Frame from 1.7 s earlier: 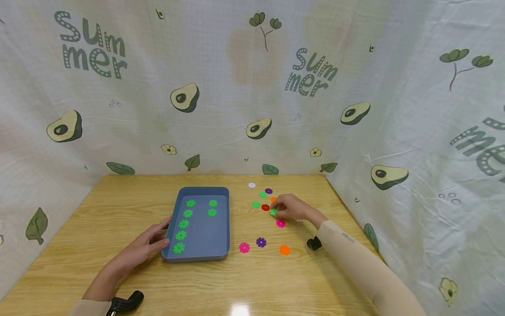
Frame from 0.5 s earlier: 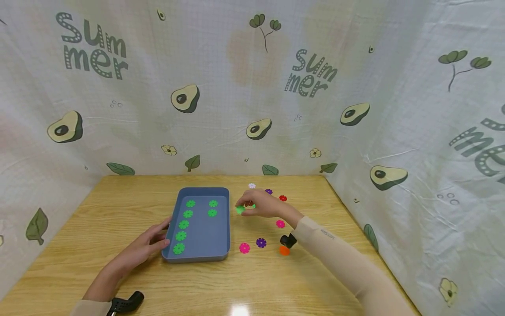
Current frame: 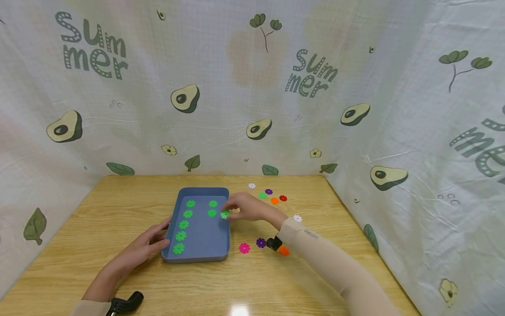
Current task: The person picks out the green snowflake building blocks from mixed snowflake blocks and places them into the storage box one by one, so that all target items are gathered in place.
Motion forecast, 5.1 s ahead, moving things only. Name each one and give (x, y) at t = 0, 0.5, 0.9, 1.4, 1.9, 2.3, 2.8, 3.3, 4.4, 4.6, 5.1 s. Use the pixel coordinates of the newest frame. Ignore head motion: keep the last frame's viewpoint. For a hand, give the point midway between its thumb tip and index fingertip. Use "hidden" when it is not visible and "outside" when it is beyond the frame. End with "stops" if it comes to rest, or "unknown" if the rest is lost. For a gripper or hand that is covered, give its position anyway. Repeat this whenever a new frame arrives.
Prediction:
green snowflake block: (225, 214) (215, 215) (212, 220) stops
right hand: (223, 219) (213, 220) (211, 225) (210, 227) (208, 228) (208, 227) (208, 228) (208, 227) (255, 204) (256, 206) (255, 208)

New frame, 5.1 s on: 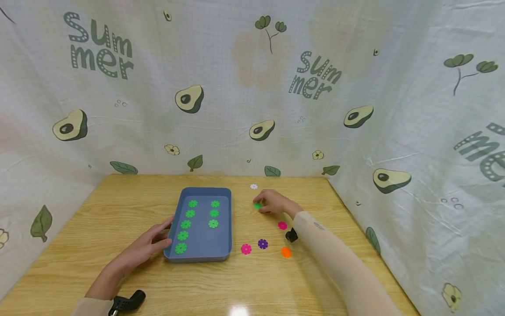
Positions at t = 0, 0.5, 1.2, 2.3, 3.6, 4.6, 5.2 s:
green snowflake block: (258, 205) (257, 207) (257, 208) (240, 209) (213, 233) stops
right hand: (257, 209) (257, 210) (258, 210) (240, 214) (211, 238) stops

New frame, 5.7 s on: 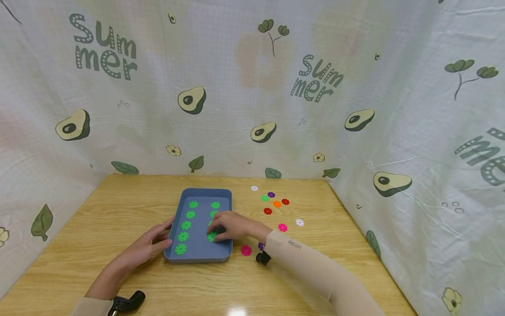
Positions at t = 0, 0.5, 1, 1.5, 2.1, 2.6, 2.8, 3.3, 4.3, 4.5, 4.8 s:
green snowflake block: (265, 198) (265, 198) (265, 198) (265, 198) (265, 199) (265, 200) (265, 201) (266, 202) (242, 212) (234, 216) (225, 226)
right hand: (209, 241) (227, 227) (259, 203) (264, 200) (264, 202) (264, 202) (265, 202) (265, 204) (240, 215) (232, 221) (222, 230)

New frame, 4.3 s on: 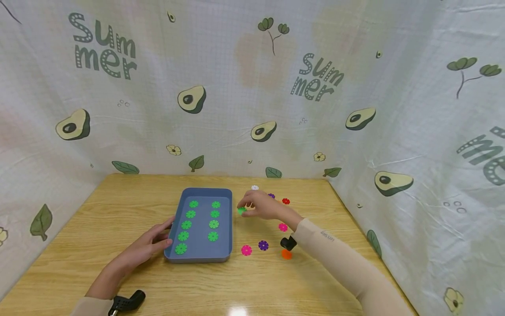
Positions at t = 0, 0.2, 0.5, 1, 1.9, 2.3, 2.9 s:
green snowflake block: (241, 212) (234, 216) (224, 225) (215, 238) (211, 248) stops
right hand: (240, 215) (232, 220) (222, 230) (213, 243) (208, 254) stops

